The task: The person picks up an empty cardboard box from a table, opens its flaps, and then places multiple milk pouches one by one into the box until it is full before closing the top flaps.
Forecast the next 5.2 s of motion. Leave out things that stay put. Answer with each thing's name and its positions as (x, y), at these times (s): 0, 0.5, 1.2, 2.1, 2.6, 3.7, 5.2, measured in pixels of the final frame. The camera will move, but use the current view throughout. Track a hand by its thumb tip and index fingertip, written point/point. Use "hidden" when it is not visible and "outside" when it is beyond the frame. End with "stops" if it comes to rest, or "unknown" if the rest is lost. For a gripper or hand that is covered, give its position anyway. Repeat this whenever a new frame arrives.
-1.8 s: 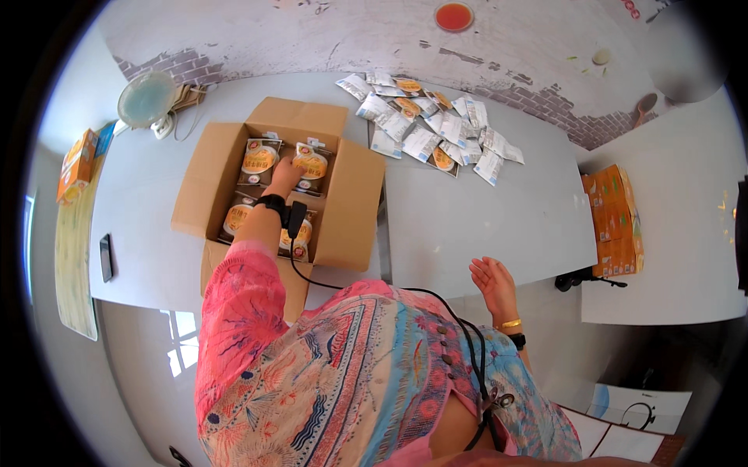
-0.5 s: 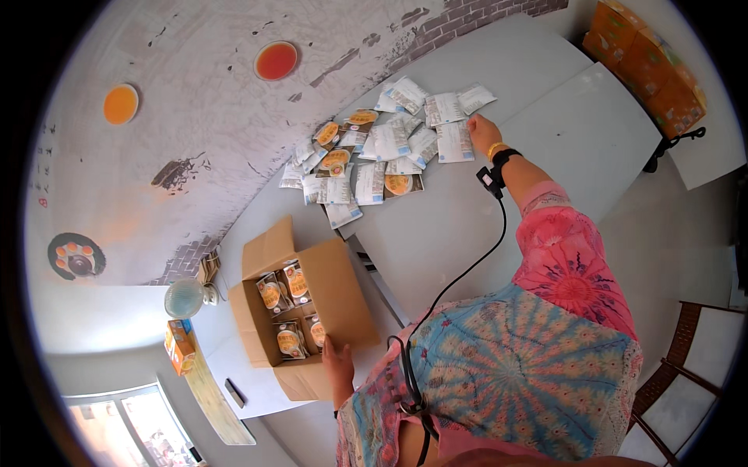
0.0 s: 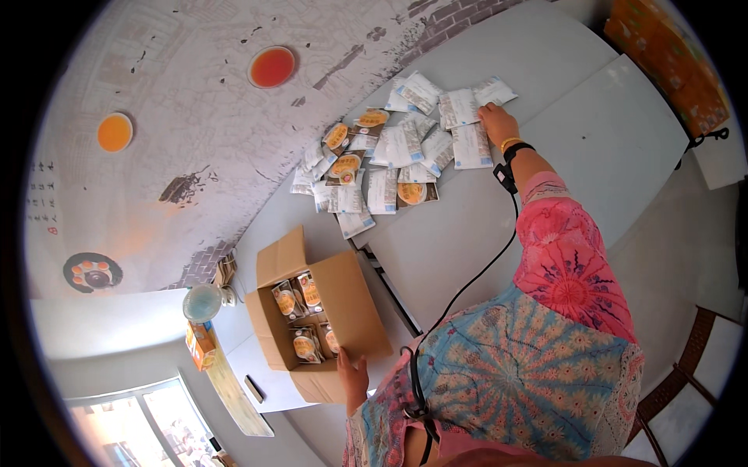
brown and white milk pouch: (459, 107) (455, 109) (423, 266) (337, 345) (343, 321) (337, 329) (331, 342)
left hand: (364, 359)/(341, 347) (366, 356)/(341, 345) (360, 339)/(343, 324) (335, 347)/(335, 330) (335, 324)/(329, 311) (343, 336)/(327, 326) (361, 361)/(342, 351)
right hand: (486, 119)/(484, 116) (464, 98)/(465, 94) (444, 230)/(447, 227) (442, 328)/(438, 317) (465, 323)/(460, 314) (447, 286)/(443, 288) (406, 145)/(405, 139)

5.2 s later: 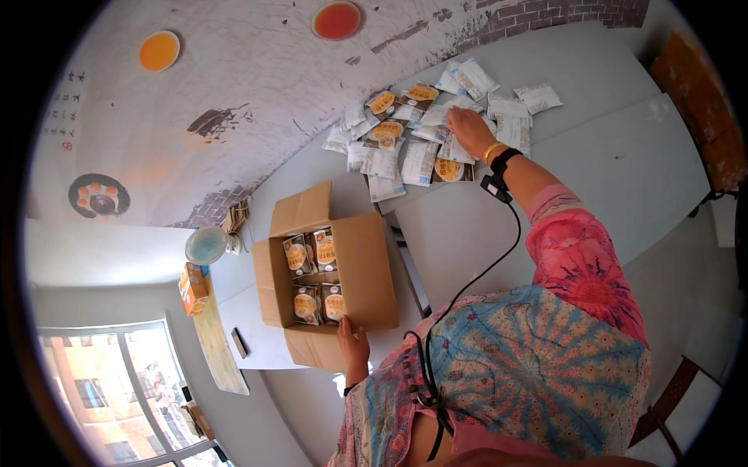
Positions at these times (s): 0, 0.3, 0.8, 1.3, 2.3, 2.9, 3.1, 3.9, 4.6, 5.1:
brown and white milk pouch: (438, 120) (450, 144) (420, 261) (400, 312) (299, 293) (310, 294) (309, 295) (301, 306) stops
left hand: (362, 330)/(344, 316) (364, 325)/(345, 312) (376, 300)/(367, 282) (399, 314)/(403, 292) (301, 295)/(296, 285) (310, 293)/(298, 284) (310, 295)/(299, 288) (328, 299)/(318, 288) (366, 315)/(342, 298) (365, 318)/(342, 303)
right hand: (452, 124)/(452, 118) (459, 127)/(464, 127) (452, 233)/(448, 238) (430, 290)/(426, 292) (448, 288)/(439, 286) (450, 287)/(441, 287) (449, 287)/(440, 286) (445, 275)/(439, 277) (437, 142)/(436, 146) (429, 106)/(428, 111)

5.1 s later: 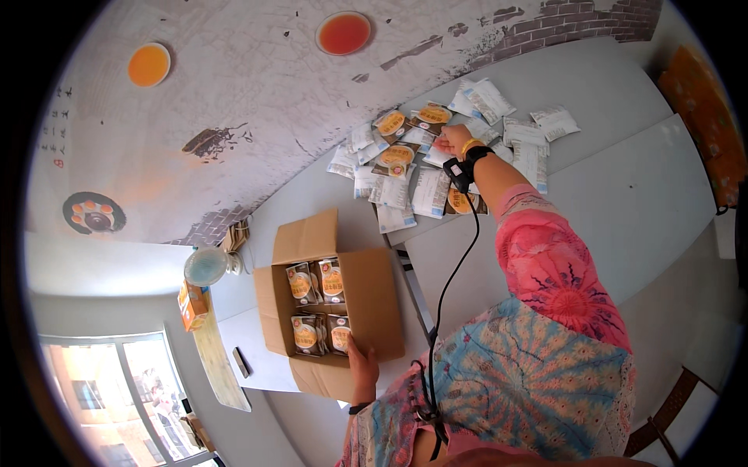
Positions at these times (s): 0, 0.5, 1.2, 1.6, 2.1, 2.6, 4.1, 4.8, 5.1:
brown and white milk pouch: (432, 116) (431, 114) (436, 212) (401, 316) (381, 359) (322, 321) (298, 283) stops
left hand: (372, 350)/(349, 334) (373, 351)/(350, 335) (377, 342)/(354, 326) (379, 337)/(370, 320) (383, 351)/(386, 331) (327, 316)/(322, 300) (328, 299)/(314, 285) (364, 354)/(349, 340) (363, 363)/(348, 351)
right hand: (442, 128)/(440, 133) (434, 122)/(432, 127) (466, 209)/(462, 209) (439, 307)/(431, 303) (428, 354)/(428, 353) (448, 346)/(445, 340) (479, 308)/(477, 308) (550, 161)/(547, 163) (547, 141)/(545, 147)

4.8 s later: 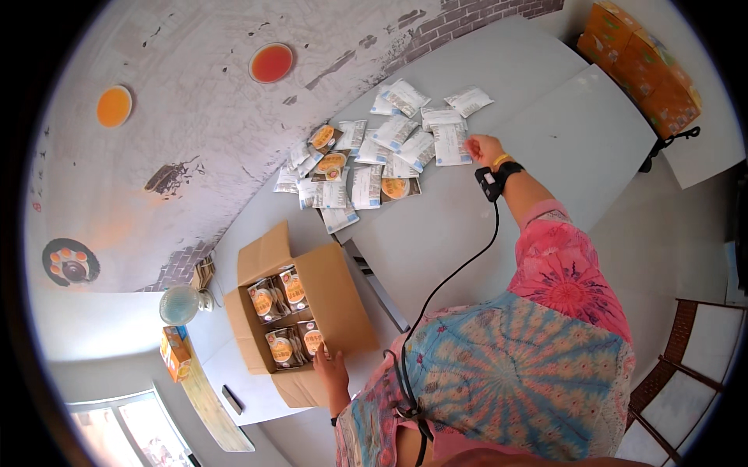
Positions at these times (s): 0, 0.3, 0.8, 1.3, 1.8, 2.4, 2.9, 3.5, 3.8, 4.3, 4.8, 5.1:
brown and white milk pouch: (467, 102) (467, 102) (469, 100) (451, 115) (381, 286) (340, 335) (309, 330) (324, 325) (321, 329) (316, 334) (313, 343) (313, 343)
left hand: (339, 355)/(322, 344) (340, 364)/(323, 355) (345, 363)/(327, 352) (347, 356)/(329, 342) (362, 339)/(335, 322) (350, 343)/(335, 326) (314, 337)/(303, 322) (326, 334)/(308, 324) (322, 337)/(311, 334) (325, 344)/(303, 339) (339, 362)/(321, 357) (346, 362)/(330, 355)
right hand: (471, 136)/(469, 138) (466, 120)/(465, 125) (465, 114)/(465, 118) (473, 110)/(466, 112) (412, 260)/(411, 268) (379, 316)/(375, 331) (440, 282)/(434, 289) (446, 280)/(441, 286) (442, 276)/(437, 281) (454, 222)/(451, 225) (477, 135)/(478, 138) (458, 134)/(464, 136)

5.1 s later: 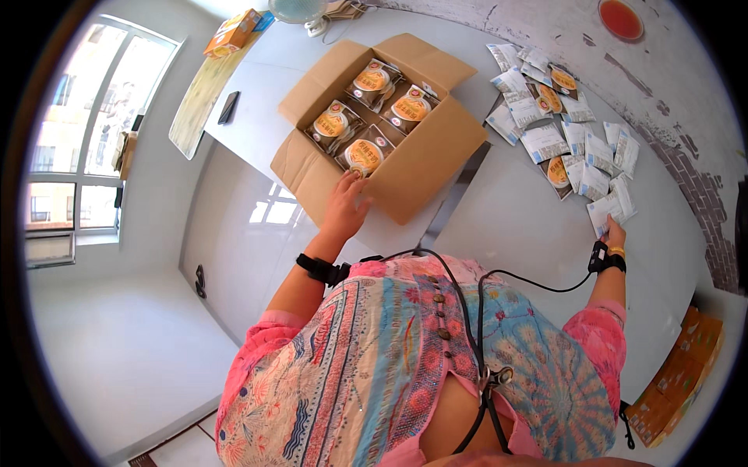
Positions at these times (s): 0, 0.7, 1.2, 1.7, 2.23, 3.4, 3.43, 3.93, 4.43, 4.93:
brown and white milk pouch: (605, 214) (595, 217) (522, 220) (409, 230) (391, 165) (416, 107) (415, 106) stops
left hand: (368, 201)/(366, 181) (384, 201)/(383, 180) (415, 211)/(424, 203) (427, 199)/(446, 215) (403, 166)/(420, 161) (408, 112)/(408, 96) (406, 113)/(406, 96) (377, 129)/(378, 117) (354, 177)/(356, 167) (356, 195)/(358, 183)
right hand: (608, 213)/(606, 219) (599, 218)/(595, 214) (526, 225)/(529, 211) (458, 238)/(441, 223) (477, 244)/(481, 229) (502, 262)/(508, 253) (503, 260)/(508, 251) (538, 228)/(544, 218) (579, 200)/(592, 183) (582, 197)/(592, 176)

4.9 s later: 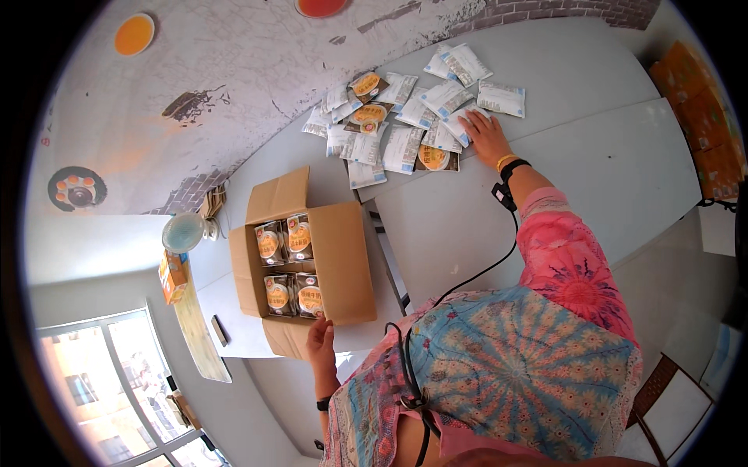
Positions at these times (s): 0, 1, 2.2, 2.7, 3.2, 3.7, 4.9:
brown and white milk pouch: (466, 124) (485, 160) (348, 326) (279, 298) (279, 285) (280, 289) (273, 297)
left hand: (330, 328)/(324, 319) (333, 319)/(329, 307) (357, 317)/(355, 294) (283, 298)/(277, 281) (279, 288)/(271, 270) (273, 289)/(267, 279) (323, 324)/(311, 315)
right hand: (476, 139)/(461, 118) (500, 150)/(489, 148) (378, 303)/(375, 297) (422, 288)/(414, 284) (440, 290)/(432, 285) (429, 284)/(422, 281) (486, 119)/(489, 99)

